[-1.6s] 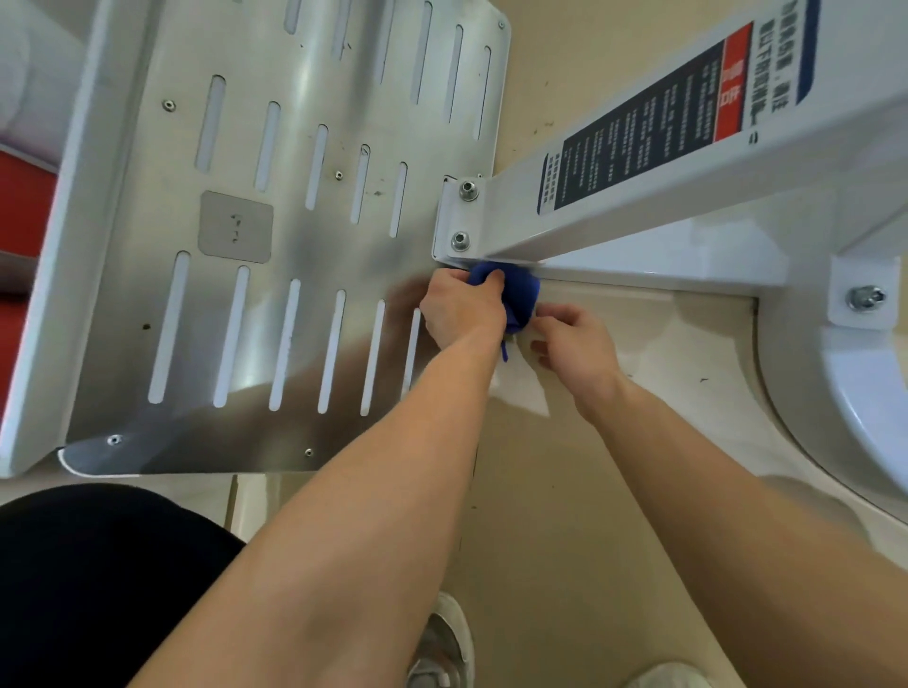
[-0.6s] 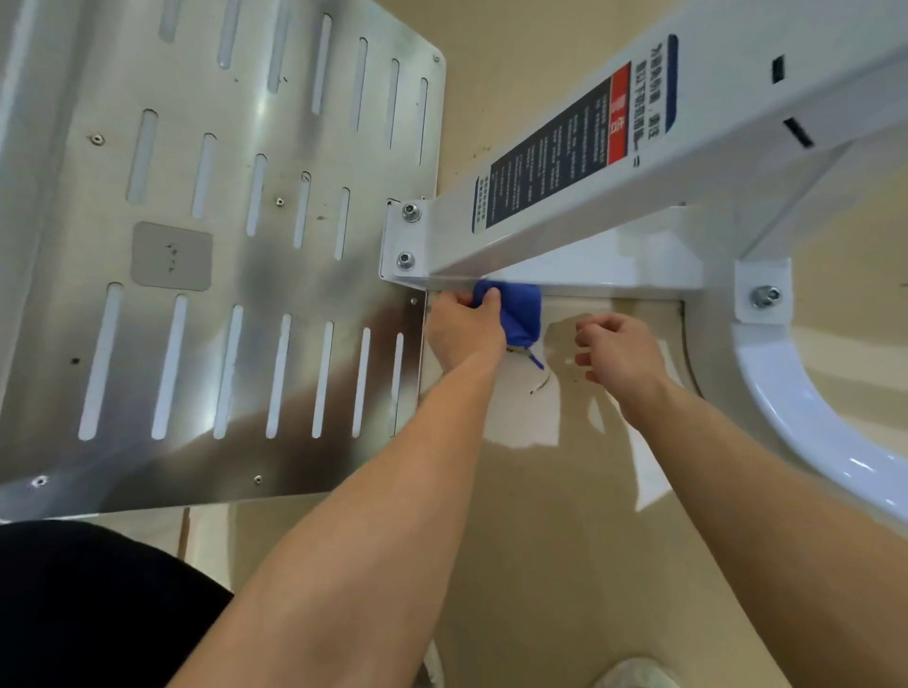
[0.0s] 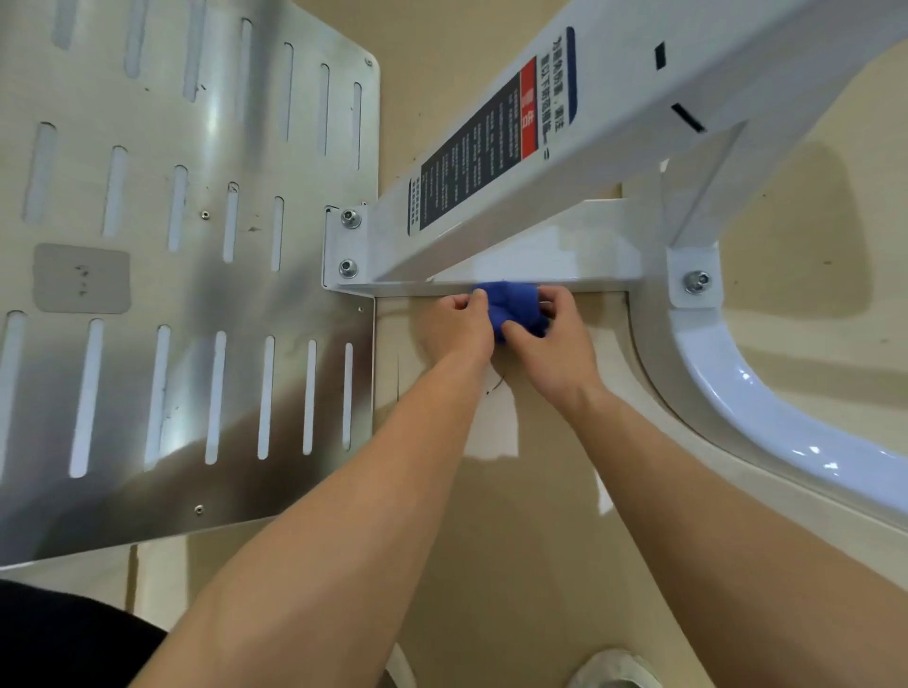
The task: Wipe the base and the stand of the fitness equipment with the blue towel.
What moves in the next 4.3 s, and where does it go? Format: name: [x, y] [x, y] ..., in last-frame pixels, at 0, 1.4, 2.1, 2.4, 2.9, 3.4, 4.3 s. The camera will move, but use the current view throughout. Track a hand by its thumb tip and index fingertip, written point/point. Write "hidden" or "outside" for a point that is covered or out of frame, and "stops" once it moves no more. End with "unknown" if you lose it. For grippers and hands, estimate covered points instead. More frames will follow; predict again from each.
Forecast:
blue towel: [512, 308] [552, 305] [673, 370] [706, 353] [700, 349] [718, 375] [696, 282]
left hand: [477, 300]/[485, 304] [515, 328]/[527, 295] [636, 339]/[640, 346] [673, 337]/[616, 309] [692, 358]/[670, 364] [689, 365]/[675, 382] [668, 266]/[672, 291]
right hand: [508, 326]/[524, 296] [559, 314]/[552, 319] [740, 341]/[751, 350] [780, 330]/[834, 305] [725, 353]/[733, 367] [735, 378]/[734, 373] [730, 277]/[703, 283]

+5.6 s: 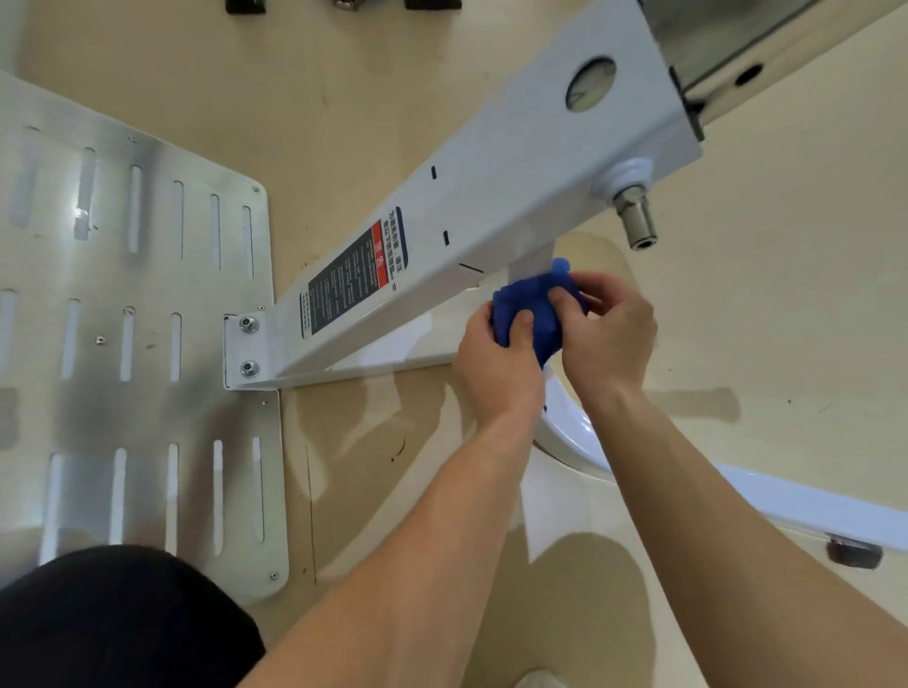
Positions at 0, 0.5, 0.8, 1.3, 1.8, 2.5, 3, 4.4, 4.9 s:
blue towel: [538, 309] [536, 298] [540, 281] [526, 334] [528, 374] [537, 384] [547, 404] [605, 477] [633, 486]
left hand: [516, 317]/[516, 313] [512, 295]/[526, 291] [509, 278]/[517, 268] [504, 323]/[510, 317] [502, 361]/[510, 382] [516, 374]/[517, 380] [529, 402]/[539, 418] [578, 468]/[560, 463] [615, 456]/[580, 424]
right hand: [559, 292]/[556, 281] [547, 274]/[554, 270] [551, 254]/[567, 244] [537, 316]/[550, 308] [545, 354]/[548, 344] [550, 377]/[549, 379] [556, 409]/[562, 391] [626, 497]/[622, 441] [660, 453]/[659, 470]

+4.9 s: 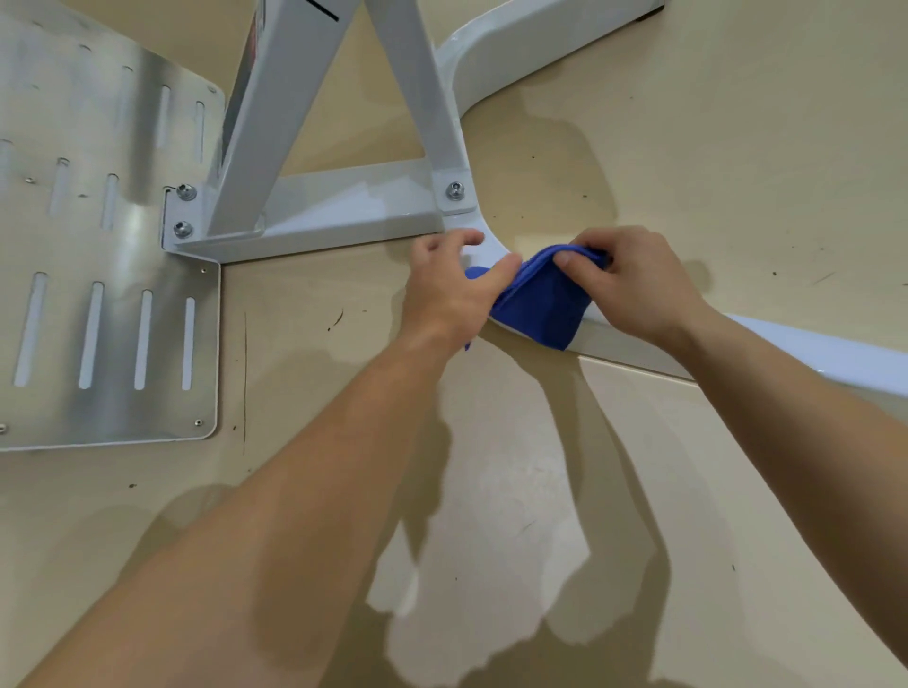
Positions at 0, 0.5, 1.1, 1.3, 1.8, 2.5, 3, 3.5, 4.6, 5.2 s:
blue towel: [543, 298] [533, 274] [510, 282] [509, 285] [481, 268] [486, 273] [587, 306] [696, 340] [803, 367] outside
left hand: [516, 256]/[487, 238] [497, 256]/[502, 261] [458, 287]/[465, 234] [484, 290]/[492, 240] [463, 263]/[479, 217] [462, 272]/[479, 223] [567, 315]/[571, 263] [671, 335]/[685, 282] [778, 361]/[797, 305] [884, 388]/outside
right hand: [566, 252]/[571, 277] [537, 262]/[554, 227] [537, 244]/[531, 218] [532, 256]/[542, 251] [484, 293]/[517, 234] [481, 307]/[524, 250] [588, 326]/[621, 276] [705, 359]/[736, 300] [832, 368]/[828, 316] outside

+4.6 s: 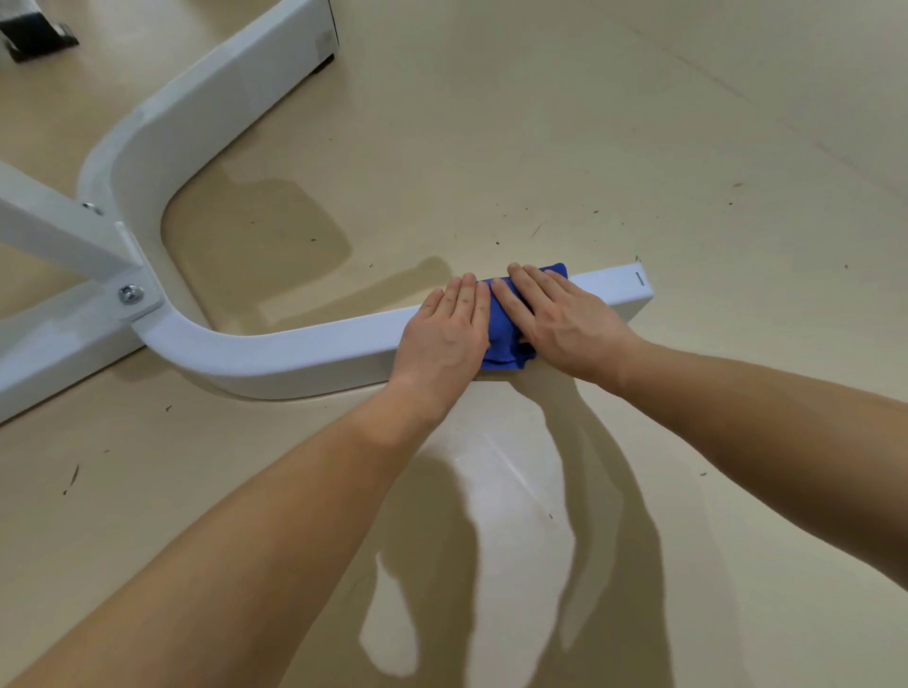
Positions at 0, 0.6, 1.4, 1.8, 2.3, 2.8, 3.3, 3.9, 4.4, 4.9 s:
blue towel: [508, 321] [608, 301] [289, 368] [260, 376] [210, 372] [321, 364] [297, 365] [475, 331] [621, 303] [591, 297]
left hand: [486, 325]/[476, 273] [578, 308]/[576, 259] [261, 359]/[258, 324] [239, 344]/[246, 327] [191, 352]/[208, 322] [295, 345]/[293, 351] [276, 338]/[278, 332] [449, 304]/[448, 305] [610, 279]/[602, 265] [581, 283]/[578, 252]
right hand: [527, 312]/[507, 270] [633, 299]/[611, 257] [279, 368]/[289, 317] [252, 365]/[269, 322] [203, 360]/[236, 334] [313, 355]/[331, 328] [297, 362]/[330, 331] [474, 319]/[486, 295] [631, 282]/[632, 263] [600, 297]/[611, 259]

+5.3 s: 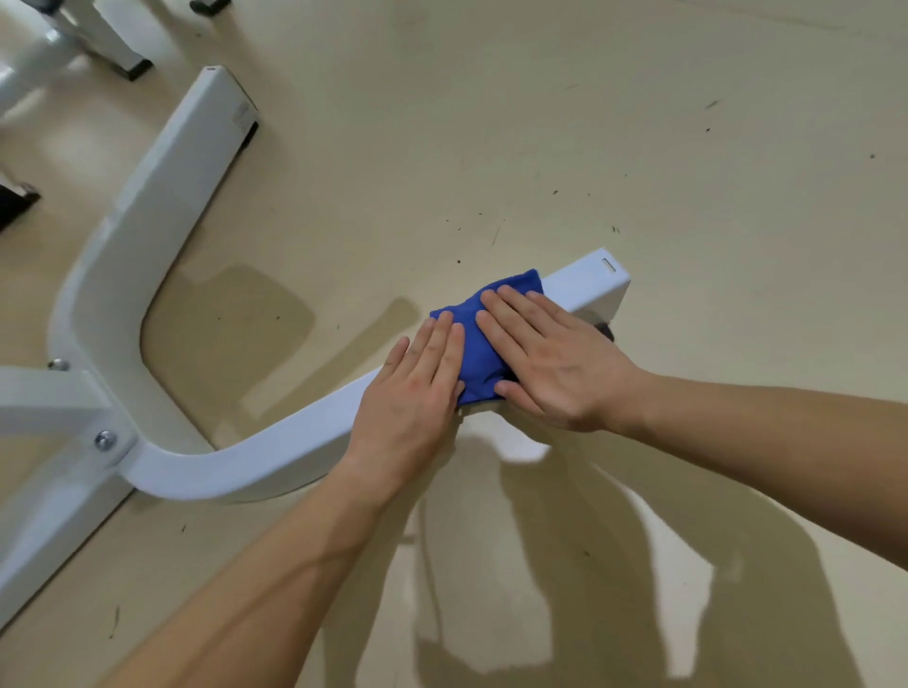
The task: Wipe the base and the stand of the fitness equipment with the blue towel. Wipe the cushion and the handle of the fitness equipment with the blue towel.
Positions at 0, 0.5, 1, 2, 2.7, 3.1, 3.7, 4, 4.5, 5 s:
blue towel: [482, 340] [265, 469] [298, 452] outside hidden hidden hidden hidden hidden hidden
left hand: [450, 379]/[443, 336] [244, 485]/[231, 431] [270, 479]/[262, 432] outside unknown
right hand: [499, 377]/[495, 311] [267, 480]/[253, 409] [316, 454]/[300, 397] outside unknown

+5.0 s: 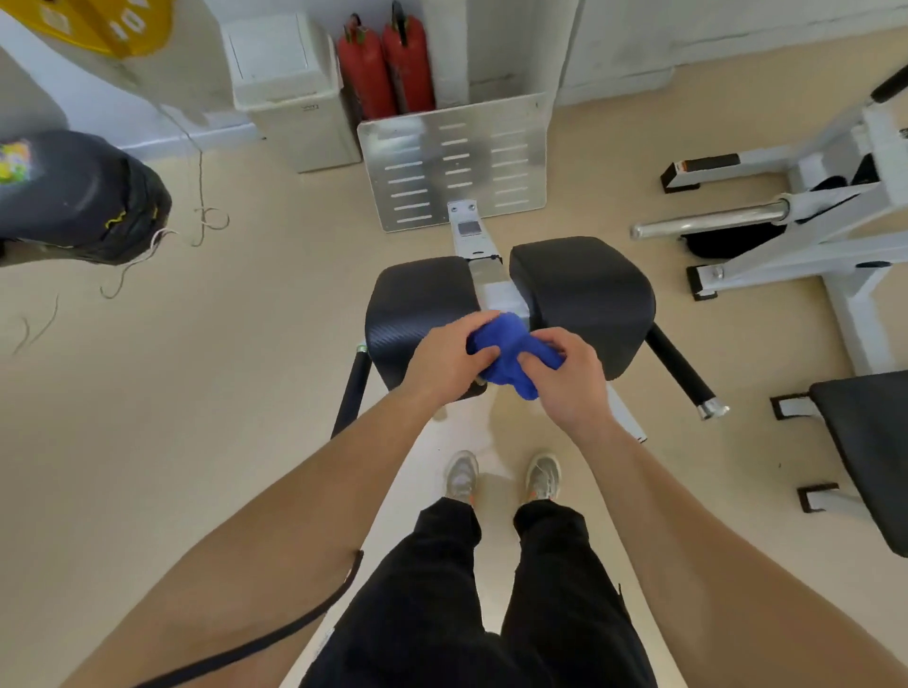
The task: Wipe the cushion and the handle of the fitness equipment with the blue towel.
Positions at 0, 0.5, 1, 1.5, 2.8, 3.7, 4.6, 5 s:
blue towel: [511, 350] [507, 379] [480, 401] [500, 340] [507, 353] [508, 329] [508, 342] [505, 367]
left hand: [495, 349]/[495, 312] [497, 365]/[498, 354] [478, 402]/[481, 393] [442, 308]/[449, 307] [410, 324]/[421, 325] [419, 328]/[430, 330] [409, 329]/[417, 331] [403, 336]/[412, 336]
right hand: [524, 354]/[522, 344] [509, 380]/[505, 364] [486, 406]/[487, 378] [501, 343]/[514, 329] [498, 361]/[519, 348] [501, 336]/[523, 321] [507, 349]/[526, 336] [511, 372]/[524, 360]

